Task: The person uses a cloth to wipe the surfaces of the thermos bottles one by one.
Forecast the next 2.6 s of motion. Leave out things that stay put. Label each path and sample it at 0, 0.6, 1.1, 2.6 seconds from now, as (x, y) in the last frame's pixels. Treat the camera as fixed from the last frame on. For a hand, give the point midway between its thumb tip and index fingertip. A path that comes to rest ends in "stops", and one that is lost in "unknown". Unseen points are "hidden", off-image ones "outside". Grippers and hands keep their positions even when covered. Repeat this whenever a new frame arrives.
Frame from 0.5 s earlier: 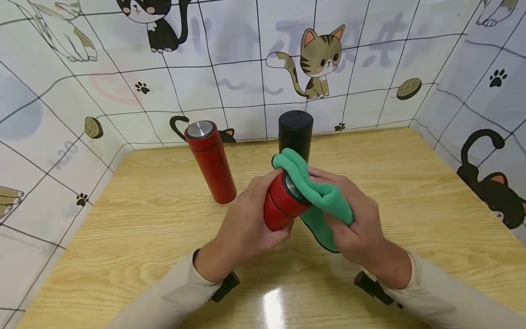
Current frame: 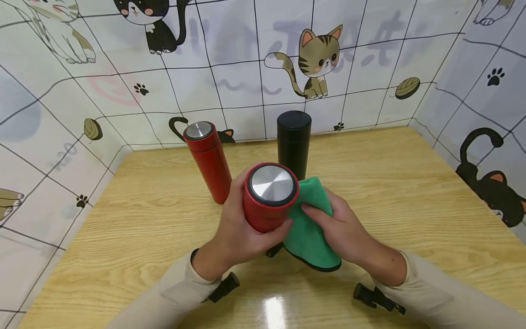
red thermos with silver top: (270, 210) (243, 206) (240, 203) (250, 164)
green cloth with black trim: (310, 228) (304, 234) (300, 239) (301, 255)
left hand: (280, 193) (246, 189) (244, 187) (255, 143)
right hand: (300, 198) (295, 203) (293, 208) (310, 229)

